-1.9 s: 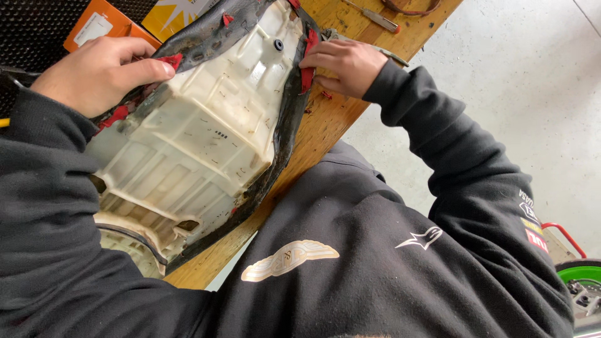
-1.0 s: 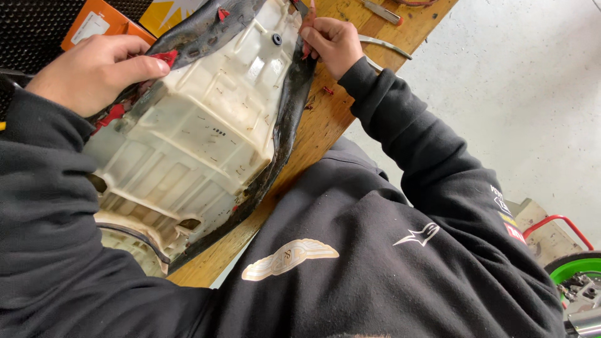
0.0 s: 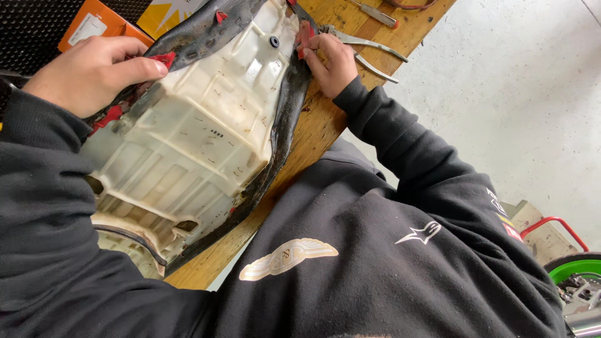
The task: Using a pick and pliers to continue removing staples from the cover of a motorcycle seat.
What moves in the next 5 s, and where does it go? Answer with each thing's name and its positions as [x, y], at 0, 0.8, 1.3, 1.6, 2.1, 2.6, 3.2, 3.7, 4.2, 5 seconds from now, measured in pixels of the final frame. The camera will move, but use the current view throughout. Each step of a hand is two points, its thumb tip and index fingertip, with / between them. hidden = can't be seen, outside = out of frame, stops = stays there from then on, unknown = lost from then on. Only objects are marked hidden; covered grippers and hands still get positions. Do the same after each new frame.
metal slip-joint pliers: [355, 46] [351, 46] [357, 41] [363, 33] [355, 57] [339, 70] [341, 70] [340, 71] [340, 74] [335, 77]
left hand: [164, 68]/[157, 87] [166, 68]/[136, 90] [166, 69]/[131, 92] [166, 69]/[138, 94] [167, 68]/[137, 91] [168, 67]/[146, 94] [168, 68]/[150, 92] [167, 69]/[152, 90] [168, 68]/[153, 90] [167, 69]/[144, 95]
right hand: [308, 54]/[311, 58] [359, 75]/[369, 58] [364, 53]/[380, 73] [377, 58]/[369, 63] [362, 78]/[372, 80] [356, 85]/[354, 67] [354, 88]/[351, 69] [354, 91]/[349, 70] [353, 92]/[348, 71] [344, 91]/[363, 91]

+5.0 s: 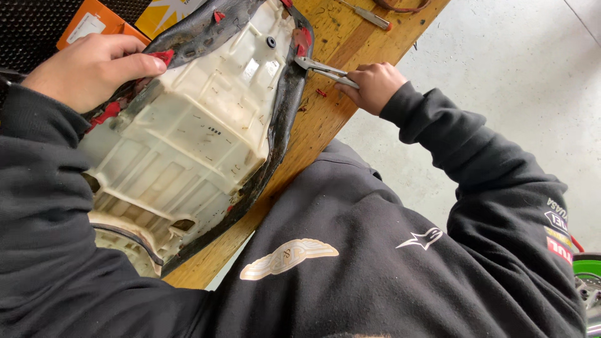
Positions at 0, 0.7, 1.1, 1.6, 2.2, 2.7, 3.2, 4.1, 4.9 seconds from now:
metal slip-joint pliers: [328, 71] [335, 64] [357, 53] [345, 43] stops
small pick with clear handle and orange cap: [369, 16] [369, 16] [369, 16] [369, 16] [358, 9] [322, 43] [309, 70] [324, 54] [338, 52]
left hand: [162, 65]/[140, 91] [163, 66]/[142, 90] [161, 64]/[147, 86] [162, 64]/[145, 89] [160, 65]/[149, 87] [160, 65]/[150, 83] [160, 66]/[145, 87] [159, 70]/[146, 84] [153, 76]/[152, 87]
right hand: [338, 90]/[357, 91] [345, 83]/[367, 91] [364, 73]/[379, 74] [356, 62]/[354, 45] [357, 19]/[358, 8] [307, 62]/[315, 63] [300, 79]/[292, 74] [332, 70]/[315, 65] [342, 68]/[323, 60]

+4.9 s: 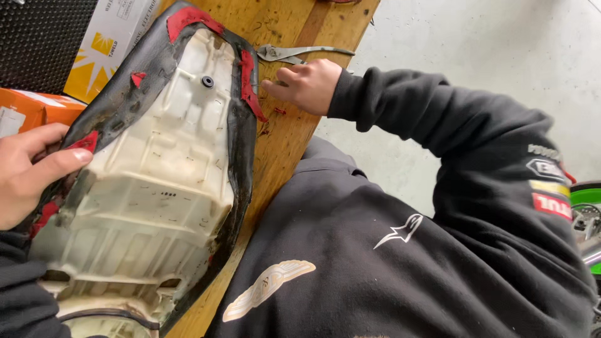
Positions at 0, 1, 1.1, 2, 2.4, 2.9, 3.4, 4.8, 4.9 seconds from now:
small pick with clear handle and orange cap: [272, 86] [268, 96] [263, 91] [267, 93] [268, 92] [268, 89] [280, 79] [262, 71] [263, 79]
motorcycle seat with white base and black cover: [153, 183] [145, 198] stops
left hand: [85, 154]/[90, 163] [85, 158]/[82, 166] [86, 157]/[81, 167] [93, 153]/[87, 162] [89, 152]/[85, 163] [87, 150]/[83, 168] [87, 150]/[84, 167] [86, 151]/[78, 171] [88, 152]/[77, 170]
right hand: [290, 86]/[267, 84] [277, 105]/[268, 100] [273, 99]/[264, 94] [271, 99]/[265, 98] [261, 103]/[263, 93] [257, 94]/[263, 97] [281, 88]/[286, 84] [273, 78]/[257, 73] [276, 85]/[262, 79]

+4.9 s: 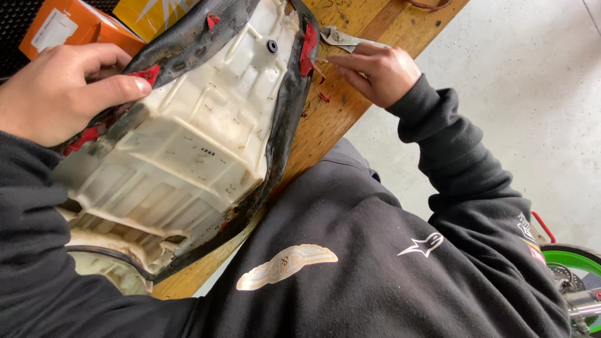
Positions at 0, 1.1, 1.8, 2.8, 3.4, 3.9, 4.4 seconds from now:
small pick with clear handle and orange cap: [333, 62] [329, 68] [317, 83] [324, 88] [311, 69] [313, 66] [316, 60]
left hand: [149, 87]/[131, 102] [157, 97]/[146, 97] [152, 91]/[140, 99] [148, 86]/[136, 103] [148, 87]/[129, 101] [145, 83]/[128, 97] [140, 81]/[128, 99]
right hand: [343, 71]/[330, 62] [344, 70]/[324, 66] [326, 90]/[316, 84] [332, 96]/[322, 82] [319, 81]/[309, 65] [318, 87]/[313, 63] [326, 67]/[306, 57]

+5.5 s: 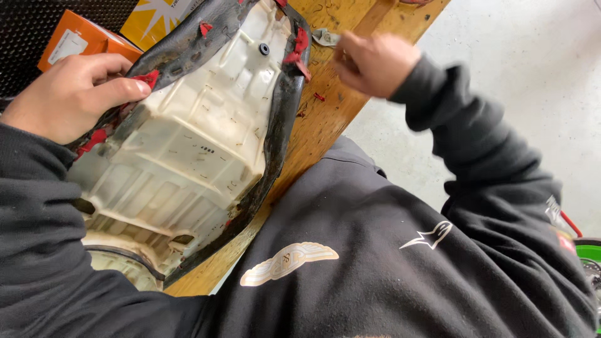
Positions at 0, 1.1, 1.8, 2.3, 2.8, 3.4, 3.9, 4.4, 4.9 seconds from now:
metal slip-joint pliers: [331, 39] [358, 45] [397, 16] [339, 77] [334, 64] [326, 68] [355, 26] [351, 6] [350, 2]
small pick with clear handle and orange cap: [346, 58] [331, 105] [331, 105] [331, 105] [331, 105] [331, 105] [331, 105] [331, 105] [340, 34]
left hand: [146, 87]/[135, 107] [152, 88]/[138, 108] [156, 87]/[117, 110] [154, 86]/[128, 111] [156, 85]/[128, 111] [156, 87]/[130, 111] [151, 85]/[121, 109] [151, 85]/[143, 101] [150, 94]/[147, 95]
right hand: [337, 62]/[343, 65] [379, 61]/[387, 59] [407, 53]/[392, 71] [357, 99]/[357, 90] [353, 83]/[348, 66] [337, 88]/[351, 83] [357, 43]/[362, 54] [362, 37]/[375, 27] [351, 68]/[348, 61]

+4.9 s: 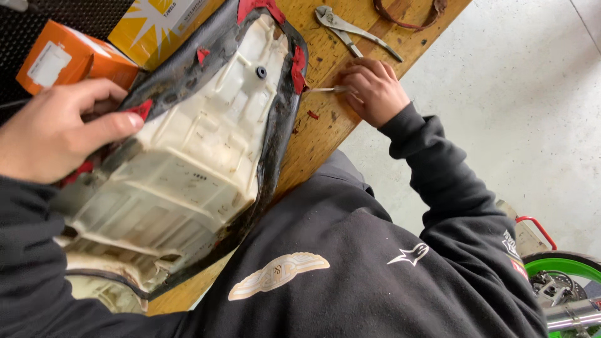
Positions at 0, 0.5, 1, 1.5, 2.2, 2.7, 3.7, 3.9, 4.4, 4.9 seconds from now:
small pick with clear handle and orange cap: [336, 89] [330, 43] [319, 36] [307, 35] [299, 44] [302, 93] [302, 82] [310, 81] [310, 70] [330, 135]
motorcycle seat with white base and black cover: [182, 167] [188, 159] [196, 160] [195, 159] [193, 159] [189, 166] [187, 173] [188, 172] [190, 178] [186, 174]
left hand: [139, 124]/[135, 123] [138, 137]/[134, 122] [152, 143]/[148, 127] [155, 143]/[151, 123] [153, 133]/[148, 127] [147, 128]/[140, 129] [153, 122]/[134, 136] [155, 121]/[137, 131] [160, 123]/[134, 143] [153, 115]/[128, 135]
right hand: [345, 96]/[342, 89] [342, 93]/[321, 77] [341, 89]/[322, 72] [339, 89]/[320, 71] [332, 82]/[322, 82] [314, 106]/[310, 95] [328, 78]/[314, 74] [330, 68]/[311, 69] [309, 71]/[297, 63] [339, 117]/[338, 111]

